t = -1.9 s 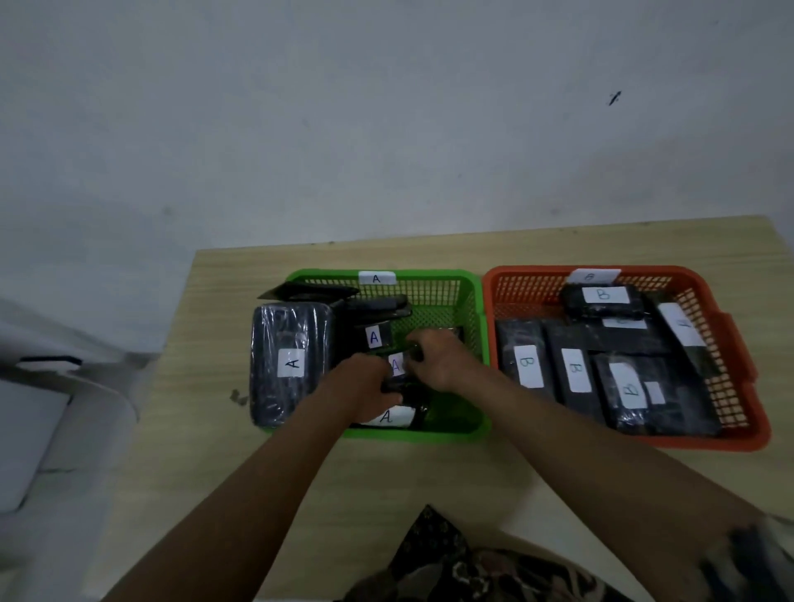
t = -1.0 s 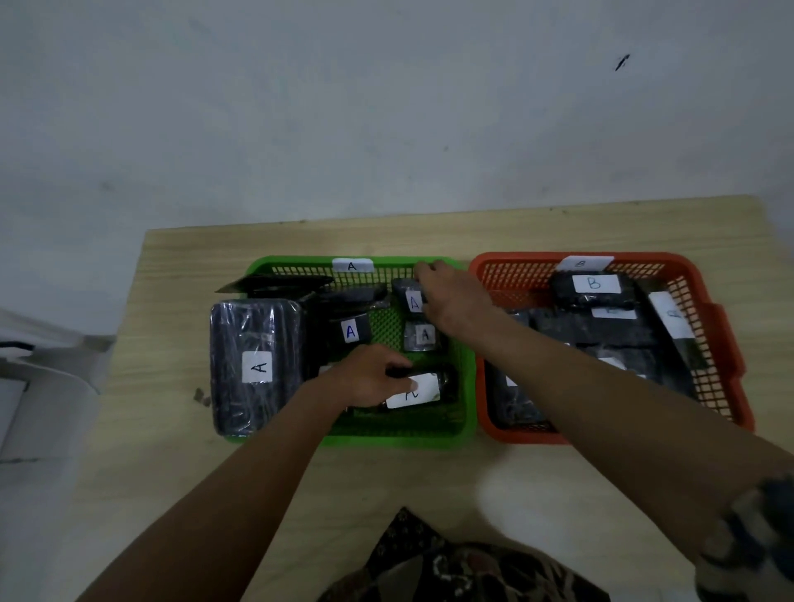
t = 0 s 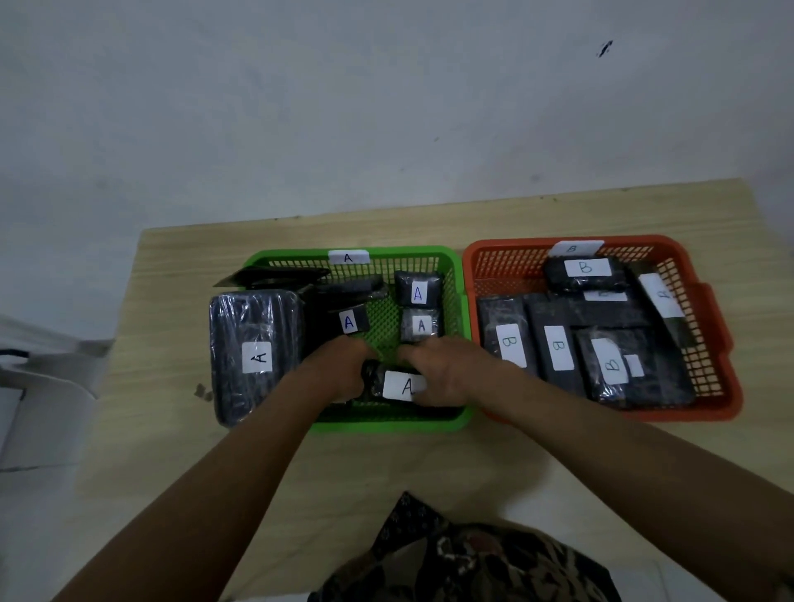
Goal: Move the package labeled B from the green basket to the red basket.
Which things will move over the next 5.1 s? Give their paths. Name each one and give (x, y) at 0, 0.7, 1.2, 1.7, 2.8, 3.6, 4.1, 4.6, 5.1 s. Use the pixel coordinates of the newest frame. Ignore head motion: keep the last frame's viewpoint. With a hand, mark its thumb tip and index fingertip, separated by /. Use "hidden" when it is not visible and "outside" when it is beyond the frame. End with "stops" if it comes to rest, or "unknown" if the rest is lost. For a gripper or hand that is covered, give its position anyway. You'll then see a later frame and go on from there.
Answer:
oblong black package with wide A label: (402, 385) (402, 354) (400, 346) hidden (413, 354) (407, 355) (398, 358) hidden hidden
small narrow black package labeled B: hidden hidden hidden (388, 337) (554, 381) (528, 388) (514, 393) stops
large black wrapped package labeled A: (257, 356) (257, 356) (257, 356) (257, 356) (257, 356) (257, 356) (268, 357) (390, 324) (388, 345)
long narrow black package labeled B: hidden hidden hidden hidden hidden hidden hidden (244, 353) (258, 368)
left hand: (353, 382)/(373, 371) (377, 398)/(359, 365) (379, 394)/(366, 369) (389, 365)/(377, 326) (498, 369)/(458, 330) (368, 348)/(356, 328) (249, 362)/(234, 346) (259, 348)/(246, 334) (223, 345)/(238, 351)
right hand: (414, 396)/(404, 361) (412, 359)/(404, 332) (410, 349)/(405, 336) (404, 323)/(396, 316) (561, 376)/(563, 364) (433, 349)/(427, 334) (275, 342)/(290, 333) (397, 306)/(419, 292) (322, 322)/(318, 286)

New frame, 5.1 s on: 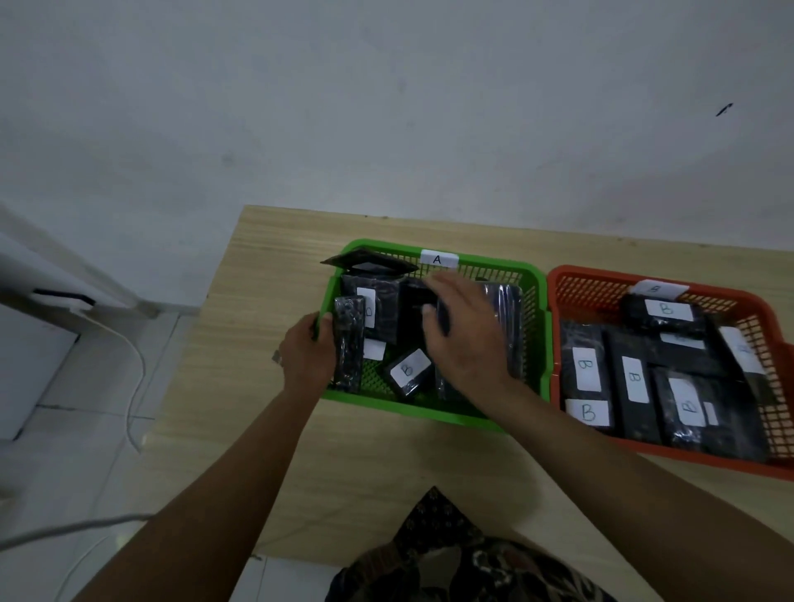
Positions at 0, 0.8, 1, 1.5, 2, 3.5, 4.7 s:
long narrow black package labeled B: (349, 341) (360, 298) (378, 303) (423, 305) (647, 346) (723, 379) (723, 379)
left hand: (322, 314)/(329, 324) (330, 288)/(325, 291) (348, 279)/(373, 299) (401, 330)/(415, 315) (623, 375)/(593, 348) (582, 371)/(568, 345) (326, 323)/(320, 297)
right hand: (429, 307)/(430, 274) (365, 300)/(371, 283) (391, 303)/(392, 279) (447, 286)/(465, 274) (666, 332)/(687, 310) (649, 372)/(647, 333) (373, 321)/(383, 296)

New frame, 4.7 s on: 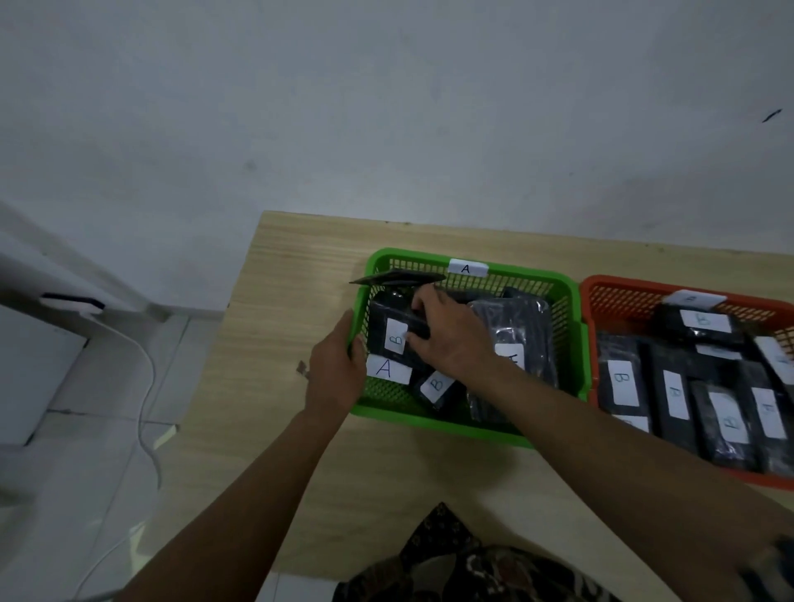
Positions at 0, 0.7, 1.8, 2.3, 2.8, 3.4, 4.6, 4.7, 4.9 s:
square black package labeled B: (397, 333) (569, 335) (780, 435) (785, 429) stops
small black package labeled B: (437, 387) (437, 387) (437, 387) (437, 387) (437, 387) (437, 387) (427, 395) (432, 398) (420, 367)
left hand: (356, 336)/(348, 310) (543, 318)/(525, 297) (767, 409)/(750, 403) (782, 403)/(730, 358) (584, 344)/(561, 304) (380, 360)/(370, 323) (350, 357)/(355, 356) (350, 358)/(355, 355) (354, 348)/(341, 325)
right hand: (404, 335)/(416, 310) (609, 338)/(621, 322) outside outside (671, 340)/(673, 306) (431, 354)/(430, 320) (435, 392)/(425, 381) (440, 396)/(428, 377) (416, 372)/(408, 345)

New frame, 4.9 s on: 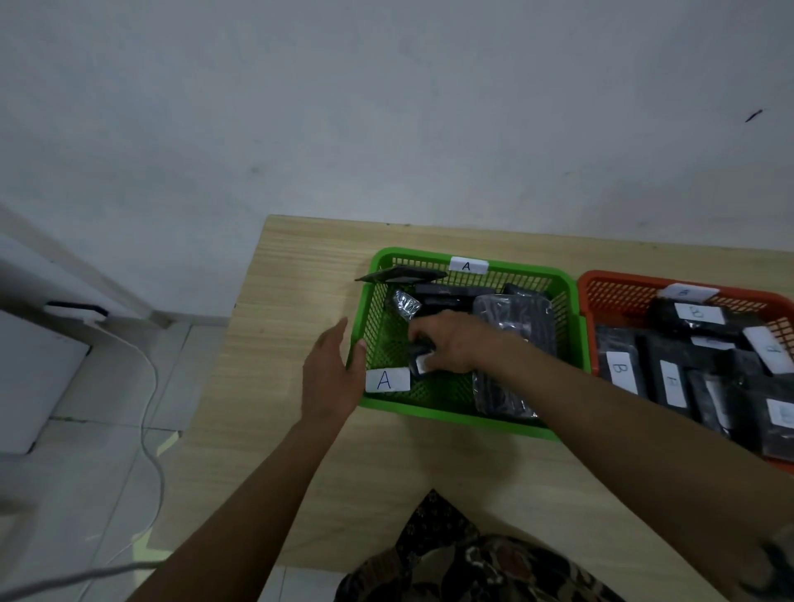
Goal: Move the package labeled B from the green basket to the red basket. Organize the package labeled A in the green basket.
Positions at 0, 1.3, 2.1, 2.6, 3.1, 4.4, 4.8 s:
large black wrapped package labeled A: (511, 335) (511, 335) (511, 335) (520, 356) (509, 359) (526, 349) (535, 350)
small black package labeled B: (424, 359) (703, 407) (684, 416) stops
loose white paper label A: (387, 380) (387, 380) (387, 380) (387, 380) (409, 361) (565, 293) (547, 290)
left hand: (360, 342)/(347, 320) (635, 383)/(615, 359) (606, 382)/(598, 371) (489, 351)/(475, 336) (416, 375)/(403, 345) (503, 339)/(461, 291) (504, 338)/(467, 299)
right hand: (421, 364)/(413, 339) (714, 410)/(724, 383) (693, 418)/(676, 384) (552, 339)/(557, 309) (510, 349)/(528, 336) (597, 288)/(602, 268) (569, 282)/(565, 275)

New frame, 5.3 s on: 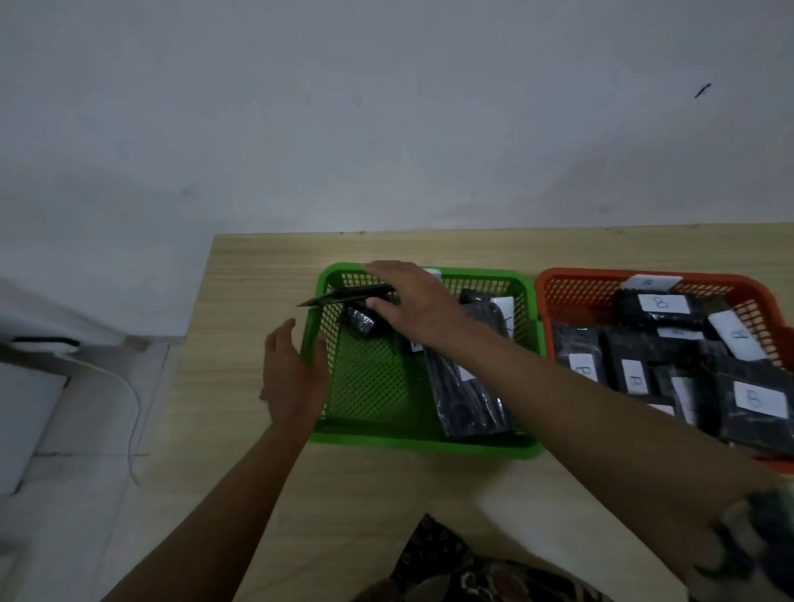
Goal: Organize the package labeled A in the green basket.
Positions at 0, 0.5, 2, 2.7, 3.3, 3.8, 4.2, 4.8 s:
thin flat black pouch labeled A: (351, 295) (358, 256) (362, 406) stops
tiny black package labeled A: (361, 320) (361, 320) (361, 320) (356, 320) (346, 312) (357, 389) (351, 407) (350, 406)
flat rectangular black package labeled A: (403, 309) (403, 309) (403, 309) (403, 309) (403, 309) (403, 309) (403, 309) (372, 295)
left hand: (316, 337)/(292, 321) (312, 336)/(314, 329) (310, 337)/(310, 323) (315, 327)/(316, 315) (316, 322)/(314, 302) (310, 330)/(312, 355) (311, 332)/(313, 359) (319, 303)/(321, 302)
right hand: (371, 300)/(365, 266) (376, 243)/(370, 246) (391, 396)/(390, 388) (357, 331)/(340, 294) (337, 348)/(359, 293) (352, 407)/(345, 375) (356, 395)/(334, 375) (392, 309)/(388, 289)

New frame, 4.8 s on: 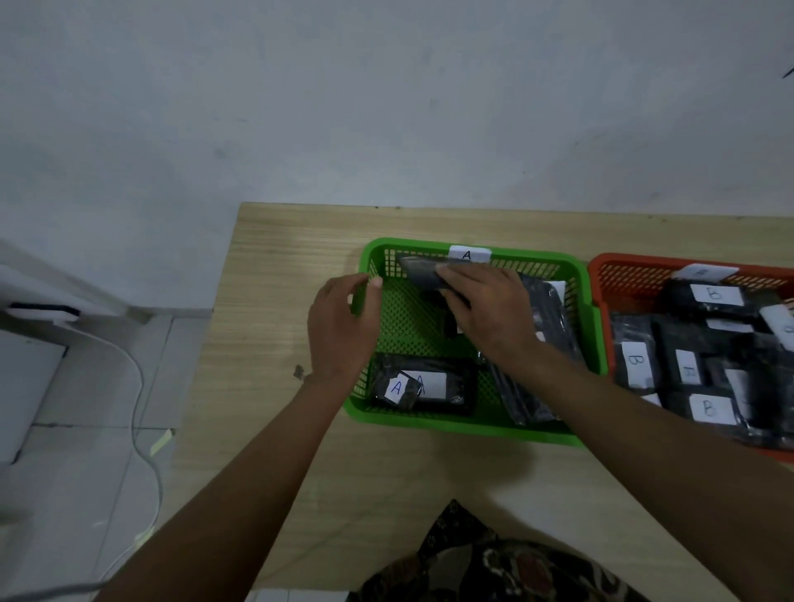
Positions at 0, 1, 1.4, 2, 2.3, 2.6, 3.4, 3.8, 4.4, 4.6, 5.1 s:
flat rectangular black package labeled A: (432, 273) (463, 307) (472, 340) (425, 348) (408, 339) (400, 351) stops
flat rectangular black package labeled A: (452, 295) (452, 295) (452, 295) (452, 295) (452, 295) (435, 282) (414, 325) (412, 301) (402, 340) (399, 329) (413, 314)
left hand: (374, 279)/(372, 278) (396, 280)/(398, 284) (386, 293)/(373, 278) (360, 307)/(365, 322) (360, 308)/(365, 328) (360, 308)/(366, 325) (358, 305)/(367, 321) (358, 306)/(369, 320) (359, 305)/(369, 319) (358, 305)/(367, 316) (368, 293)/(368, 299)
right hand: (446, 288)/(442, 267) (456, 283)/(457, 262) (459, 312)/(476, 277) (431, 347)/(463, 310) (425, 349)/(435, 322) (450, 291)/(448, 276) (422, 348)/(408, 323) (409, 329)/(419, 282) (420, 380)/(407, 316) (415, 367)/(404, 298) (438, 295)/(439, 272)

